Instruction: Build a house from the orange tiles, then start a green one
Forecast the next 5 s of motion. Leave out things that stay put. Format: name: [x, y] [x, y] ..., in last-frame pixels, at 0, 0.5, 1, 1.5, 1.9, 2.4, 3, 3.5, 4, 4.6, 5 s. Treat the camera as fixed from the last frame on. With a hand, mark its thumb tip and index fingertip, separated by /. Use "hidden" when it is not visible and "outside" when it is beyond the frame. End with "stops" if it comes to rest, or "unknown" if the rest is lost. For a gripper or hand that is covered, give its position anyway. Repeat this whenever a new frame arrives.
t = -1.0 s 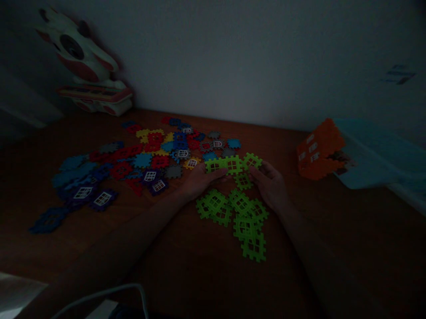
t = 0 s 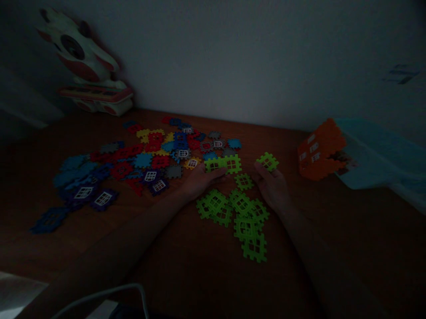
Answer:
strip of green window tiles: [223, 164] [223, 165] [223, 165] [224, 166] [224, 168] [227, 169] stops
green window tile: [267, 162] [252, 162] [252, 163] [251, 165] [251, 167] [256, 171] stops
left hand: [228, 169]/[226, 168] [228, 171]/[228, 169] [229, 172]/[228, 170] [228, 172]/[229, 171] [228, 174]/[228, 178] [230, 177]/[229, 180] [230, 176]/[226, 183] [229, 173]/[226, 177] [229, 172]/[224, 177] [229, 173]/[226, 177] [226, 169]/[227, 173]
right hand: [255, 163]/[259, 168] [253, 166]/[257, 167] [254, 166]/[260, 171] [250, 169]/[252, 177] [250, 170]/[249, 176] [245, 172]/[245, 175] [244, 173]/[245, 177] [244, 175]/[244, 181] [241, 177]/[242, 182] [241, 177]/[243, 183] [244, 175]/[245, 183]

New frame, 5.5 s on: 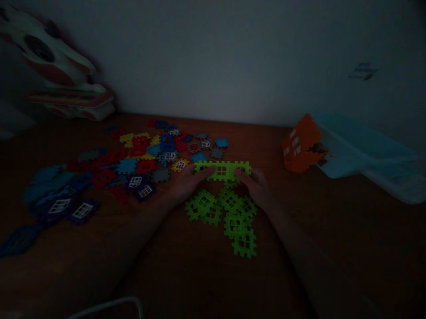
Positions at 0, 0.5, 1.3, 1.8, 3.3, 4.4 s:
strip of green window tiles: [214, 170] [213, 170] [209, 179] [209, 177] [209, 172] [206, 169]
green window tile: [242, 171] [235, 168] [236, 180] [233, 178] [230, 167] [228, 158]
left hand: [214, 168]/[214, 171] [210, 169]/[209, 171] [210, 183]/[204, 187] [207, 179]/[204, 174] [202, 173]/[198, 169] [197, 169]/[193, 166]

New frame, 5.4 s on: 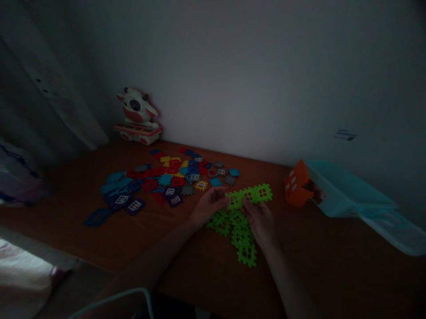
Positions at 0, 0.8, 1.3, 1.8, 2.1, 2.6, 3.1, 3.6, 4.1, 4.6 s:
strip of green window tiles: [241, 198] [217, 186] [219, 190] [217, 189] [223, 187] stops
green window tile: [263, 192] [232, 181] [234, 186] [233, 185] [240, 187] stops
green window tile: hidden [237, 202] [240, 204] [246, 202] [238, 206] [237, 207] [238, 208] [240, 208] [240, 209] [234, 206]
left hand: [230, 199]/[226, 191] [216, 188]/[215, 188] [219, 190]/[216, 191] [219, 188]/[216, 189] [225, 186]/[224, 186] [224, 188]/[223, 188] stops
right hand: [245, 201]/[247, 202] [235, 202]/[240, 198] [236, 208]/[240, 199] [243, 202]/[242, 199] [234, 210]/[236, 203] [239, 204]/[246, 199] [241, 206]/[241, 203] [238, 208]/[241, 202] [243, 204]/[242, 202] [247, 215]/[241, 207]

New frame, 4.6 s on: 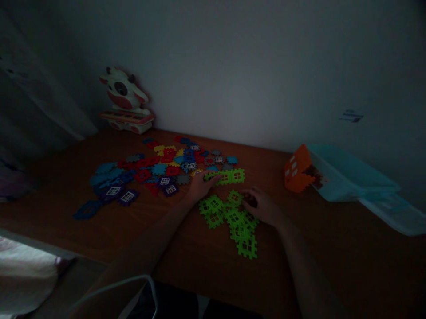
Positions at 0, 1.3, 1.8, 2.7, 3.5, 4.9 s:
green window tile: [237, 175] [241, 181] [239, 179] [239, 177] [239, 180] [242, 188]
left hand: [221, 175]/[219, 177] [224, 179]/[222, 178] [222, 178]/[221, 177] [221, 177]/[220, 176] [222, 178]/[220, 178] [223, 184]/[223, 182]
right hand: [245, 202]/[239, 194] [243, 190]/[247, 182] [241, 190]/[244, 186] [233, 197]/[239, 198] [214, 216]/[211, 207] [238, 189]/[239, 188]

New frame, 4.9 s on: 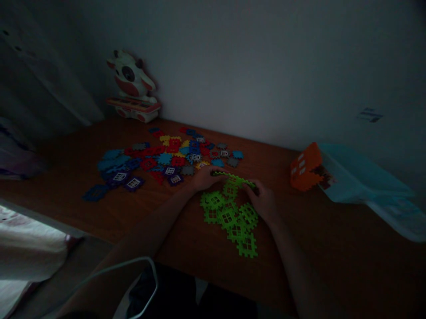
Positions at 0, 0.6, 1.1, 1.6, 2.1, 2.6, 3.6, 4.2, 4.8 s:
left hand: [228, 177]/[228, 175] [227, 177]/[229, 175] [228, 179]/[230, 177] [229, 177]/[229, 174] [228, 179]/[228, 176] [228, 179]/[228, 177] [227, 178]/[227, 175] [229, 183]/[231, 181] [230, 186]/[229, 186]

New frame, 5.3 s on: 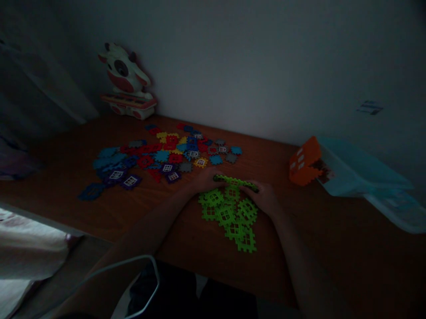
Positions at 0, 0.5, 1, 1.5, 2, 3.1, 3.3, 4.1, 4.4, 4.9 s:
strip of green window tiles: [229, 180] [225, 169] [226, 172] [229, 180] [229, 180] [229, 180] [229, 180] [226, 172] [226, 171] [231, 171]
green window tile: [250, 185] [241, 167] [243, 173] [251, 186] [251, 185] [252, 185] [252, 184] [240, 167] [241, 168] [244, 168]
green window tile: [247, 210] [247, 210] [247, 210] [247, 210] [247, 210] [247, 210] [247, 210] [247, 210] [248, 209] [257, 184]
left hand: [228, 184]/[225, 184] [222, 174]/[221, 169] [224, 175]/[223, 174] [228, 183]/[227, 184] [229, 184]/[224, 185] [229, 183]/[223, 185] [229, 183]/[223, 185] [225, 175]/[224, 168] [223, 173]/[223, 168] [224, 188]/[222, 184]
right hand: [240, 185]/[239, 184] [246, 183]/[254, 179] [242, 192]/[248, 188] [243, 185]/[239, 182] [242, 186]/[238, 184] [244, 185]/[240, 182] [243, 184]/[239, 182] [247, 194]/[250, 191] [245, 215]/[245, 199] [253, 181]/[253, 180]

